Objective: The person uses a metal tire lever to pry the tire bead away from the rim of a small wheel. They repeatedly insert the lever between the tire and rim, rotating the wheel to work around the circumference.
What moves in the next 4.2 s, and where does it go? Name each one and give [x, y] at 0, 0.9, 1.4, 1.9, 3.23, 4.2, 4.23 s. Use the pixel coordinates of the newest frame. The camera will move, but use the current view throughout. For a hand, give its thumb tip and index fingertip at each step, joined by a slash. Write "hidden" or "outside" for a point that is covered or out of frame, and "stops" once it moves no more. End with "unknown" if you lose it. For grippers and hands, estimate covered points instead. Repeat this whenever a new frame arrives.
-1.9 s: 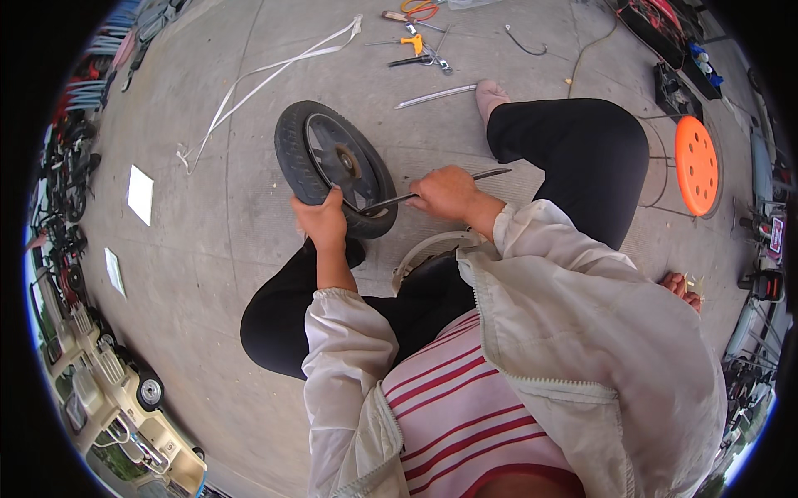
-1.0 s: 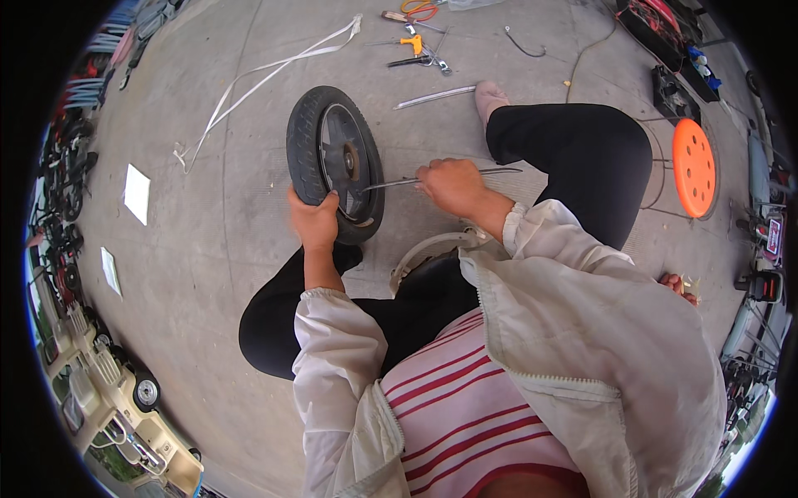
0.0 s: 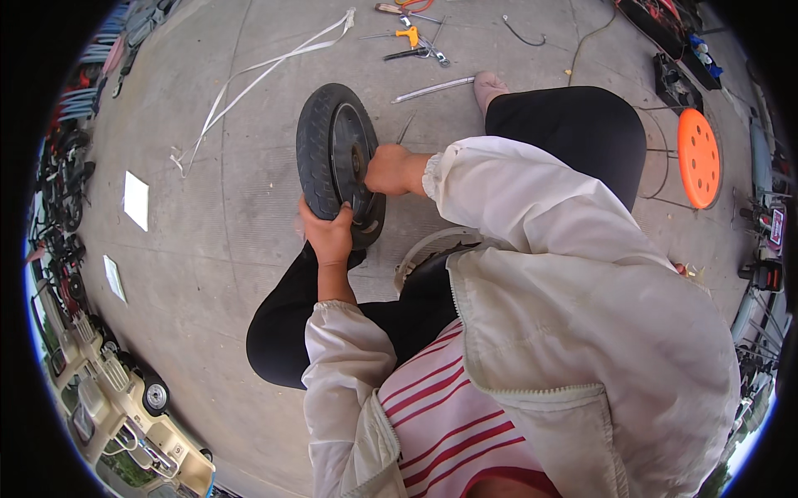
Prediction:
small wheel with black tire: [342, 161] [342, 161] [338, 162] [334, 161] [336, 181] [326, 180] [325, 179]
metal tire lever: [394, 152] [431, 211] [430, 222] [425, 224] [439, 200] [427, 208] [426, 206]
left hand: [347, 203]/[313, 187] [337, 192]/[308, 184] [332, 189]/[303, 183] [323, 185]/[296, 183] [323, 201]/[298, 202] [301, 193]/[282, 196] [301, 194]/[281, 197]
right hand: [384, 183]/[384, 183] [416, 220]/[409, 214] [416, 231]/[405, 219] [418, 240]/[404, 218] [420, 212]/[426, 208] [427, 215]/[426, 207] [427, 213]/[426, 206]

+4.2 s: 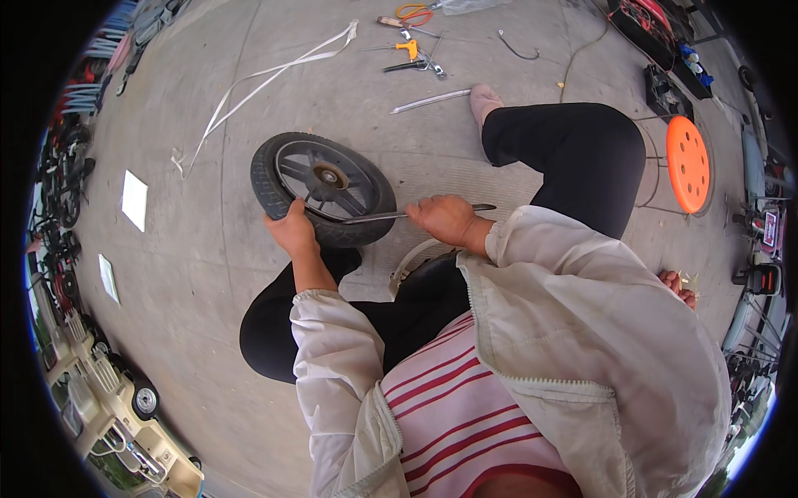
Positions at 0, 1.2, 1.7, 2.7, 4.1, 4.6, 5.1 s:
small wheel with black tire: [323, 184] [330, 185] [316, 187] [315, 203] [321, 172] [326, 176] [340, 177]
metal tire lever: [420, 212] [435, 146] [424, 147] [405, 133] [399, 142] [411, 170] [426, 155]
left hand: [299, 197]/[280, 200] [294, 233]/[278, 214] [276, 233]/[264, 212] [268, 237]/[264, 222] [282, 204]/[267, 190] [313, 203]/[277, 183] [332, 201]/[291, 188]
right hand: [421, 219]/[419, 212] [433, 150]/[433, 154] [409, 149]/[421, 148] [394, 140]/[405, 133] [392, 155]/[392, 153] [406, 173]/[412, 172] [427, 162]/[425, 158]

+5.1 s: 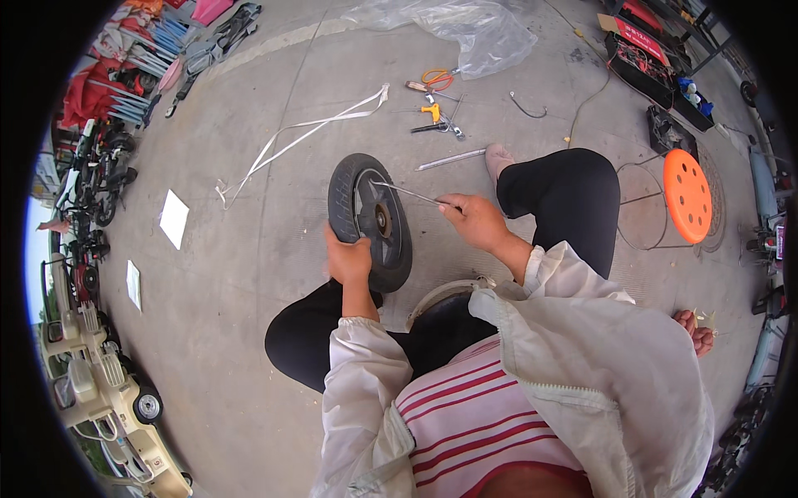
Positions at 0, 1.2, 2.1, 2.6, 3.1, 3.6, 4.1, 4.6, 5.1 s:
small wheel with black tire: [372, 220] [384, 237] [379, 229] [378, 230] [382, 236] [389, 230] [392, 198] [378, 204] [245, 75]
metal tire lever: [443, 203] [359, 154] [416, 230] [447, 219] [459, 178] [466, 148] [478, 139] [481, 144] [488, 133]
left hand: [364, 240]/[329, 225] [363, 222]/[347, 219] [358, 220]/[338, 219] [331, 216]/[333, 216] [357, 219]/[343, 223] [384, 227]/[356, 215] [381, 245]/[348, 219] [372, 214]/[346, 200] [262, 161]/[203, 145]
right hand: [443, 208]/[442, 206] [364, 183]/[364, 178] [413, 237]/[417, 231] [443, 226]/[446, 220] [451, 195]/[447, 184] [455, 168]/[453, 157] [467, 157]/[465, 147] [471, 159]/[468, 149] [475, 147]/[478, 139]

